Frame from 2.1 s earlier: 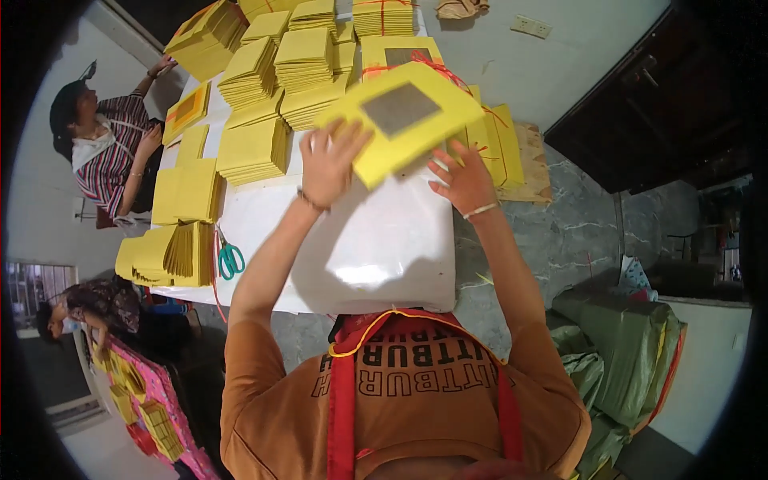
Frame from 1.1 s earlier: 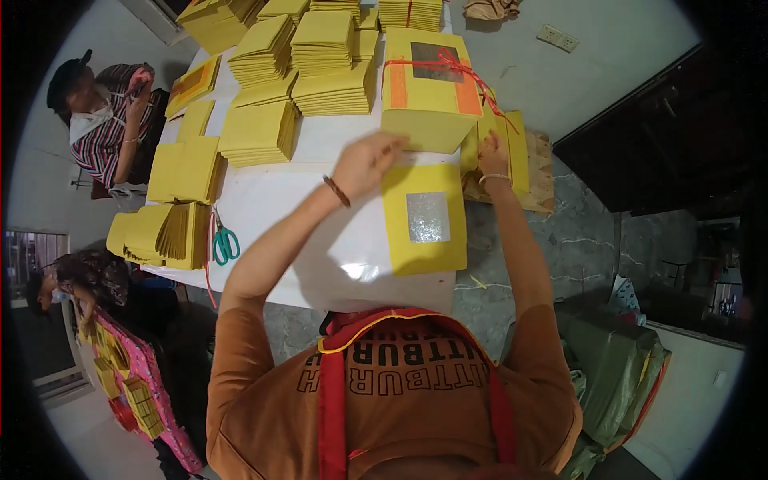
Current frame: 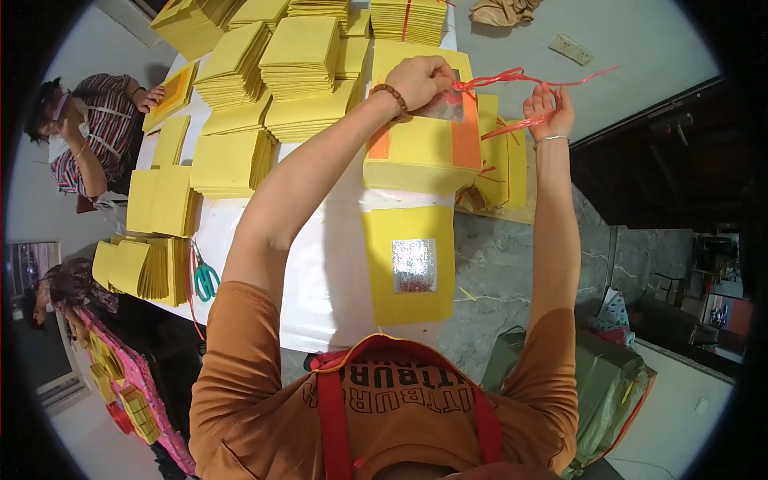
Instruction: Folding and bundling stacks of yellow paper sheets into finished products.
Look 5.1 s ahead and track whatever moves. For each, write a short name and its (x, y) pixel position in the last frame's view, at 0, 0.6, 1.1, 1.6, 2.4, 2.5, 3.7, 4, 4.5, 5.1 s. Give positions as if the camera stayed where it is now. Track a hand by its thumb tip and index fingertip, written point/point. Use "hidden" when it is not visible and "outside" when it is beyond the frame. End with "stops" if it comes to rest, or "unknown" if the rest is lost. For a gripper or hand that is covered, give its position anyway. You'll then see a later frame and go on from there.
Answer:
yellow cover sheet with silver square: (412, 264) (412, 264) (412, 264) (412, 264) (412, 264) (412, 264) (412, 264) (408, 302) (407, 259) (428, 242)
tall stack of yellow sheets with orange stripes: (424, 124) (424, 124) (424, 124) (424, 124) (424, 124) (424, 124) (403, 105) (315, 254) (314, 338) (312, 326)
red plastic string: (498, 78) (473, 93) (481, 85) (460, 72) (496, 54) (491, 51) (423, 66) (315, 297) (293, 335) (288, 322)
left hand: (450, 82)/(449, 79) (450, 87)/(450, 83) (453, 89)/(448, 87) (412, 27)/(416, 23) outside outside outside/(432, 26) (359, 119)/(309, 231) (319, 306)/(309, 340) (321, 314)/(306, 345)
right hand: (566, 85)/(553, 82) (476, 82)/(469, 74) (513, 67)/(507, 64) (616, 87)/(619, 77) (535, 36)/(514, 33) (522, 26)/(500, 24) (469, 150)/(456, 137) (406, 227)/(394, 206) (413, 294)/(429, 275) (447, 253)/(455, 239)

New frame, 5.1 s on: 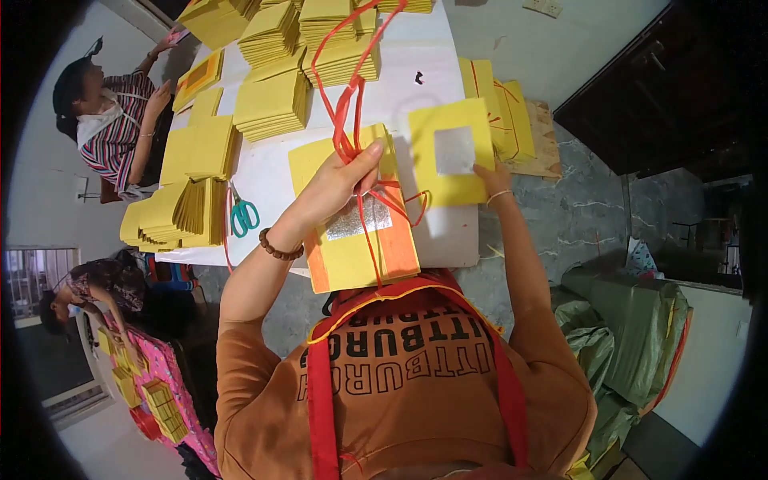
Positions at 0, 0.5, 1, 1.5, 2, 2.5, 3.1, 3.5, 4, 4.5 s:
yellow cover sheet with silver square: (452, 151) (439, 83) (432, 84) stops
tall stack of yellow sheets with orange stripes: (358, 216) (394, 188) (423, 161) (428, 163) (428, 163) (428, 163) (434, 178) (427, 180) (414, 178) (423, 183)
red plastic string: (349, 138) (415, 64) (459, 62) (446, 30) (477, 102) (448, 87) (358, 135) stops
left hand: (376, 144)/(360, 188) (444, 111)/(430, 149) (484, 110)/(467, 145) (485, 67)/(477, 61) (377, 77)/(366, 70) (365, 78)/(379, 76) (382, 197)/(386, 180) (367, 201)/(382, 188) (358, 183)/(361, 159) (355, 188)/(369, 164)
right hand: (471, 167)/(476, 156) (449, 89)/(456, 83) (467, 93)/(475, 87) (466, 119)/(459, 110) (551, 151)/(550, 156) (534, 118)/(540, 112) (485, 185)/(464, 172) (499, 188)/(482, 165) (460, 225)/(449, 177) (481, 183)/(454, 163)

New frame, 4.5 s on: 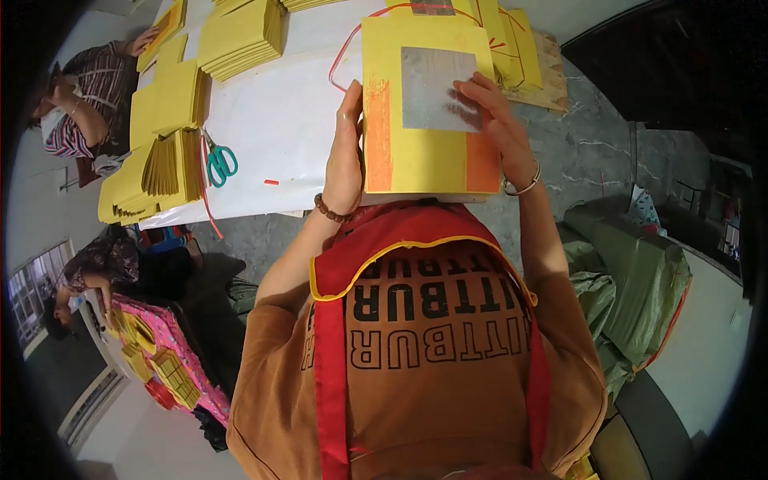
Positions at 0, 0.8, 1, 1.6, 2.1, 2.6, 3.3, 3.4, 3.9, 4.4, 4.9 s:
tall stack of yellow sheets with orange stripes: (430, 106) (429, 108) (430, 106) (429, 106) (425, 57) stops
thin batch of yellow sheets: hidden hidden hidden (426, 109) (428, 111) (428, 111) (433, 101) (432, 100) (435, 126) (430, 103) (431, 100)
left hand: (341, 114)/(358, 85) (344, 99)/(352, 74) (348, 99)/(353, 74) (397, 191)/(405, 156) (392, 133)/(386, 138) (382, 125)/(381, 136) (379, 128)/(392, 110) (377, 126)/(392, 108) (377, 150)/(381, 138) (376, 129)/(353, 80) (369, 112)/(357, 60)
right hand: (501, 110)/(466, 84) (547, 131)/(515, 86) (532, 124)/(500, 83) (467, 152)/(459, 143) (509, 154)/(468, 112) (503, 151)/(470, 112) (487, 127)/(479, 111) (483, 133)/(479, 116) (475, 182)/(476, 168) (475, 144)/(480, 111) (475, 140)/(478, 111)

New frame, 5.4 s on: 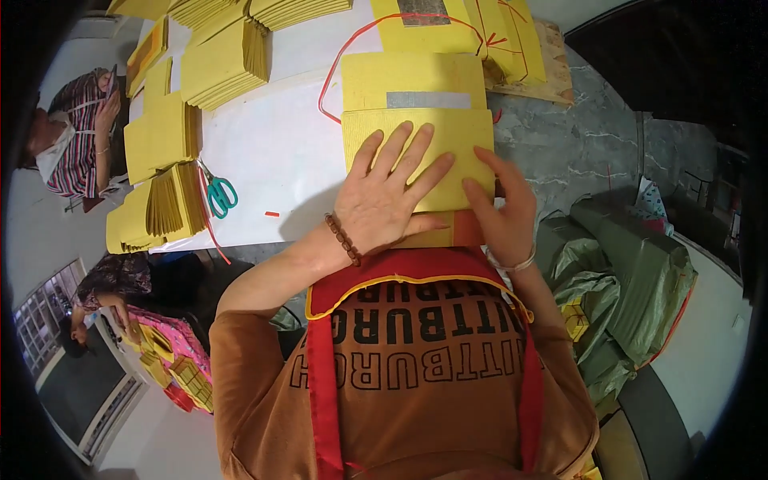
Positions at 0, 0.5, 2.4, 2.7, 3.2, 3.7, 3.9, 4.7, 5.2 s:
thin batch of yellow sheets: (420, 156) (428, 148) (275, 147) stops
left hand: (438, 222)/(449, 156) (434, 221)/(445, 164) (348, 191)/(345, 163) (394, 230)/(399, 209) (381, 208)/(378, 199) (385, 231)/(398, 220) (385, 231)/(405, 221) (393, 229)/(397, 219) (386, 208)/(387, 203)
right hand: (465, 191)/(470, 156) (448, 241)/(437, 207) (466, 197)/(462, 180) (471, 186)/(462, 175) (471, 192)/(464, 163) (481, 189)/(468, 180) (480, 186)/(469, 181) (487, 187)/(474, 174) (496, 178)/(476, 167)

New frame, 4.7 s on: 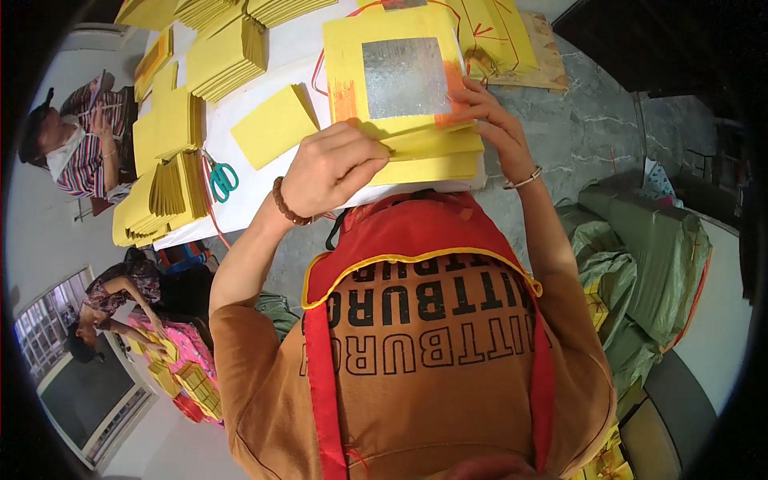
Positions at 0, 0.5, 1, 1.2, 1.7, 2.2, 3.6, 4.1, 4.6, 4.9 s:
thin batch of yellow sheets: (402, 94) (400, 91) (401, 87) (400, 85) (404, 119) (393, 99) (395, 92) (393, 91) (388, 88) (249, 95)
left hand: (380, 168)/(383, 156) (372, 147)/(374, 146) (391, 178)/(396, 125) (361, 161)/(352, 100) (336, 156)/(361, 129) (349, 125)/(344, 104) (425, 150)/(425, 90) (416, 150)/(408, 89) (426, 118)/(426, 80) (256, 124)/(246, 89)
right hand: (474, 129)/(459, 118) (481, 119)/(461, 113) (460, 129)/(461, 114) (461, 129)/(462, 114) (469, 155)/(473, 140) (458, 123)/(462, 89) (445, 125)/(445, 99) (415, 153)/(421, 102) (507, 87)/(497, 66) (530, 88)/(519, 69)

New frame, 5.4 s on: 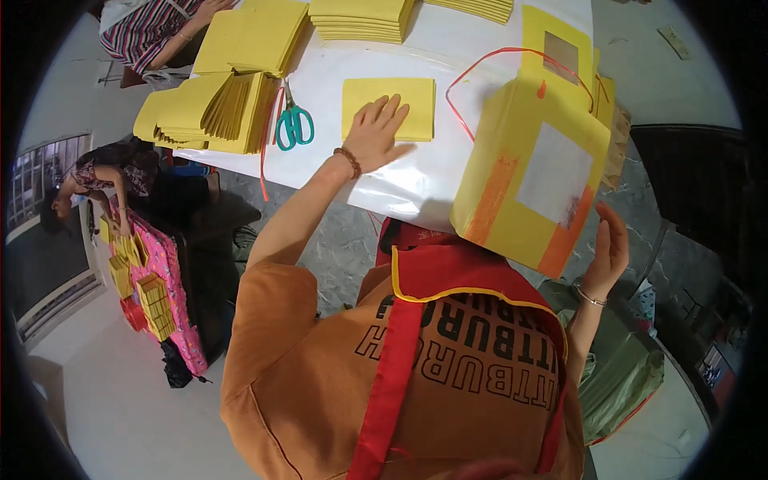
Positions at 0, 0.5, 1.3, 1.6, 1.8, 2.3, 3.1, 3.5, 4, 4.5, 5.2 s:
thin batch of yellow sheets: hidden hidden (555, 175) (550, 173) (547, 171) (544, 165) (545, 218) (550, 171) (538, 170) (537, 174) (540, 167)
left hand: (406, 142)/(406, 107) (412, 129)/(408, 96) (511, 213)/(504, 203) (507, 183)/(500, 185) (507, 182)/(500, 186) (510, 181)/(507, 187) (481, 222)/(512, 209) (492, 178)/(496, 168) (495, 168)/(477, 123) (544, 208)/(568, 161) (531, 221)/(556, 177)
right hand: (603, 227)/(605, 209) (555, 226)/(564, 210) (576, 225)/(567, 202) (566, 234)/(568, 193) (599, 234)/(574, 183) (567, 217)/(571, 194) (565, 247)/(578, 249) (584, 221)/(595, 196) (568, 213)/(576, 193) (561, 217)/(566, 204) (541, 229)/(555, 190)

